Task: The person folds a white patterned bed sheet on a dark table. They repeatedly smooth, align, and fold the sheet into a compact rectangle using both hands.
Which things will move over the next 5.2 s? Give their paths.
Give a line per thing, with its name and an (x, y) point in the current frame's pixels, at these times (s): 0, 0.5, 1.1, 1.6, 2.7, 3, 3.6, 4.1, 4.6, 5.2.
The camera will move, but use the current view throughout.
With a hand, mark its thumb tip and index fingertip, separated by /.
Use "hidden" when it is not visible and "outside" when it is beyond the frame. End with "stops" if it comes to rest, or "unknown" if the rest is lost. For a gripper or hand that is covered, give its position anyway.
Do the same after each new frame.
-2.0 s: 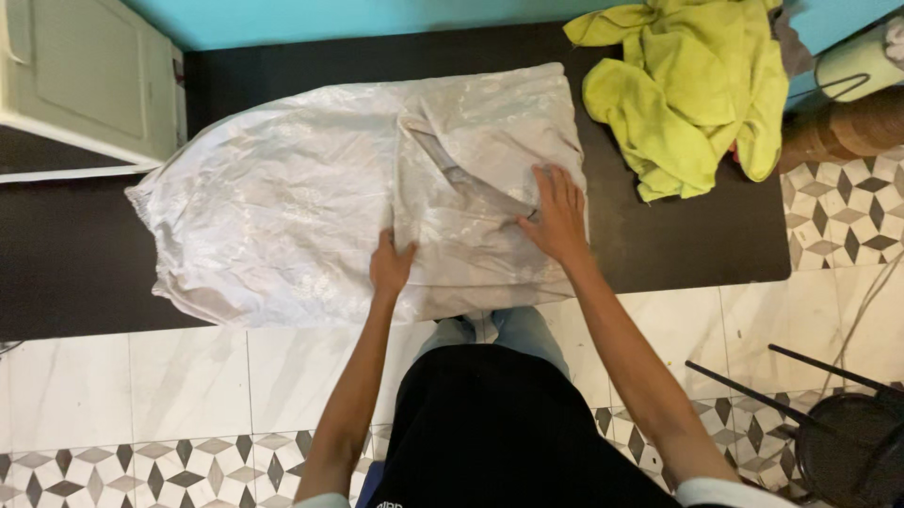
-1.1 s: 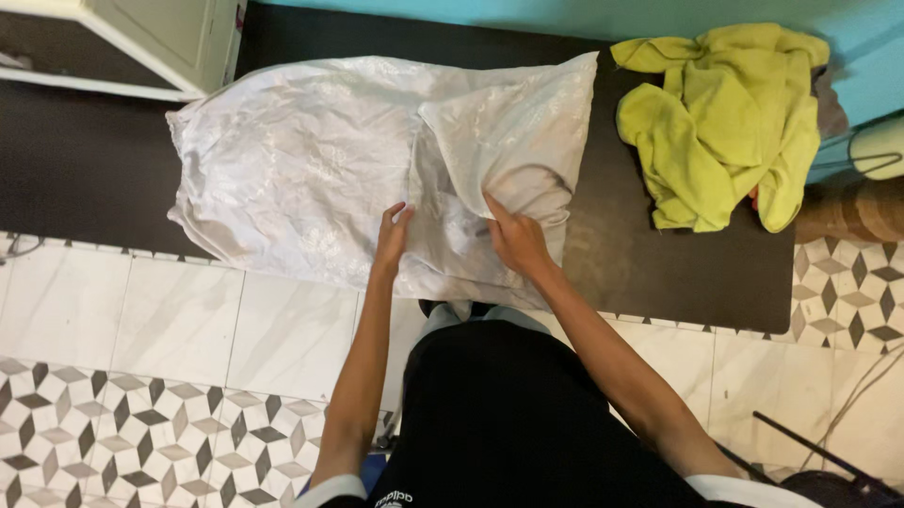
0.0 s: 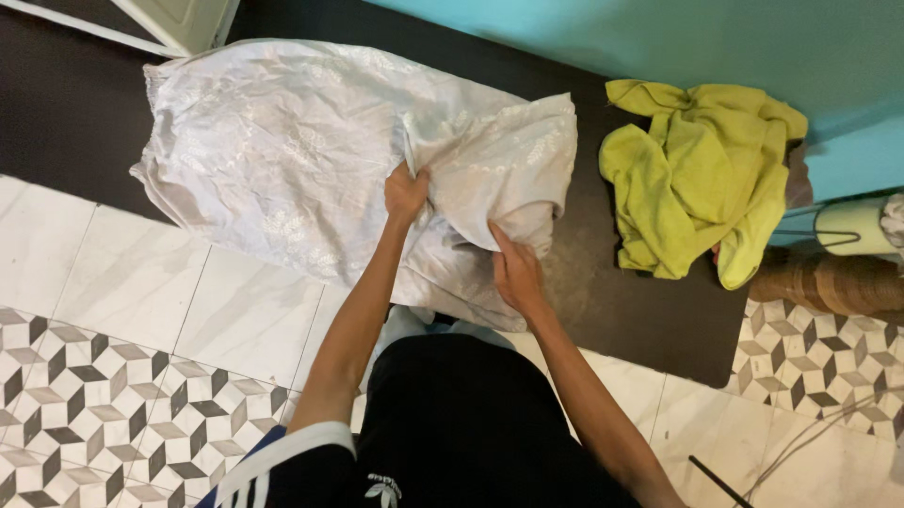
white patterned bed sheet: (362, 175) (358, 173) (355, 174) (344, 171) (300, 158) (364, 170) (475, 188) stops
left hand: (426, 169)/(415, 163) (453, 179)/(446, 154) (452, 182)/(448, 151) (447, 179)/(433, 161) (359, 165)/(371, 141) (538, 183)/(545, 152) (773, 190)/(757, 174) (635, 262)/(639, 240) (598, 326)/(619, 289) (490, 281)/(492, 244)
right hand: (496, 254)/(491, 224) (414, 245)/(479, 171) (429, 210)/(472, 166) (451, 218)/(462, 176) (383, 272)/(427, 203) (480, 267)/(525, 222) (731, 251)/(730, 233) (707, 261)/(690, 255) (734, 325)/(727, 318) (696, 302)/(715, 302)

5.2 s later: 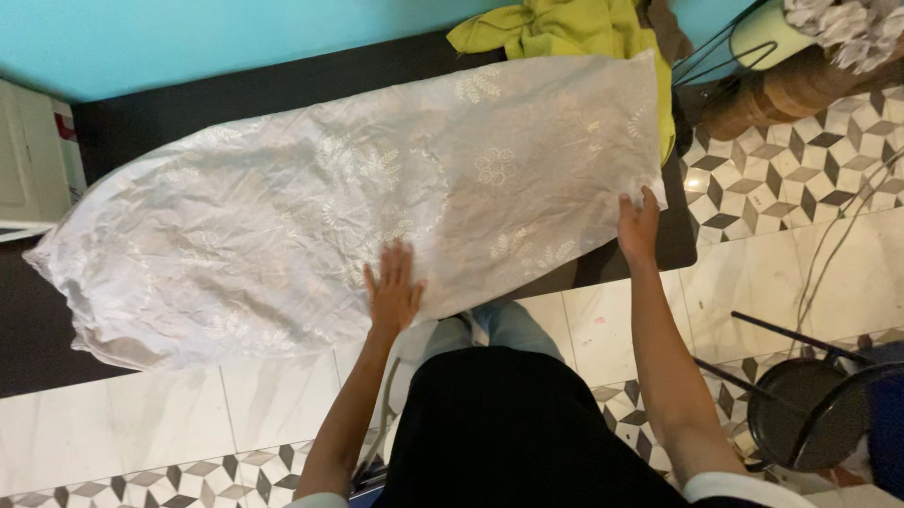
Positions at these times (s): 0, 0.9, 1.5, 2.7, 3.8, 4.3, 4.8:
white patterned bed sheet: (360, 209) (379, 204) (391, 191) (399, 213) (356, 219) (350, 195) (350, 195)
left hand: (422, 281)/(403, 248) (530, 73)/(524, 38) (593, 45)/(597, 25) (561, 101)/(560, 72) (471, 90)/(477, 30) (471, 167)/(478, 114) (478, 194)/(483, 154)
right hand: (622, 198)/(645, 186) (655, 189)/(664, 195) (686, 205)/(694, 200) (601, 233)/(594, 237) (564, 285)/(575, 293) (566, 275)/(583, 271) (464, 184)/(483, 143)

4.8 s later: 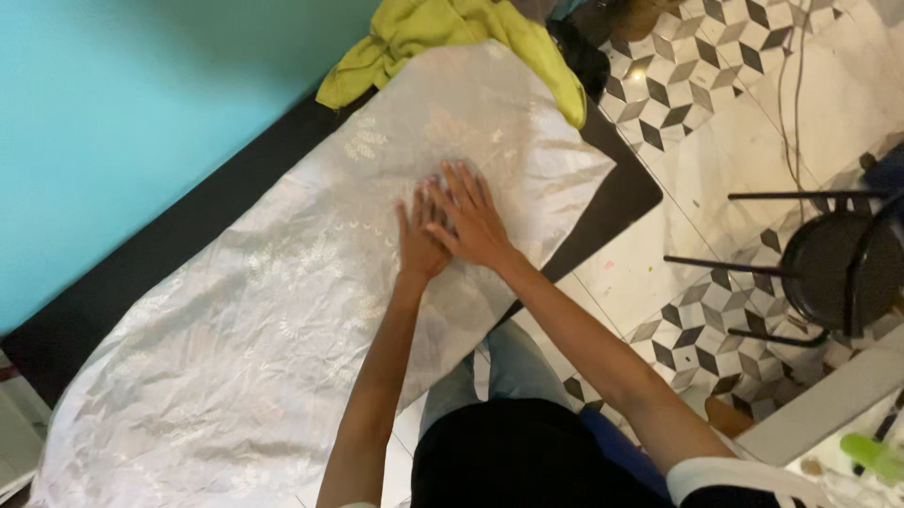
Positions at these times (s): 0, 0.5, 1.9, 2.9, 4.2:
white patterned bed sheet: (332, 289) (332, 289) (369, 252) (353, 261) (386, 251)
left hand: (454, 222)/(442, 185) (355, 226)/(321, 214) (513, 77)/(507, 66) (509, 46)/(501, 49) (548, 24)/(544, 8)
right hand: (439, 223)/(439, 178) (586, 122)/(592, 97) (558, 22)/(557, 36) (560, 51)/(566, 76) (623, 124)/(625, 127)

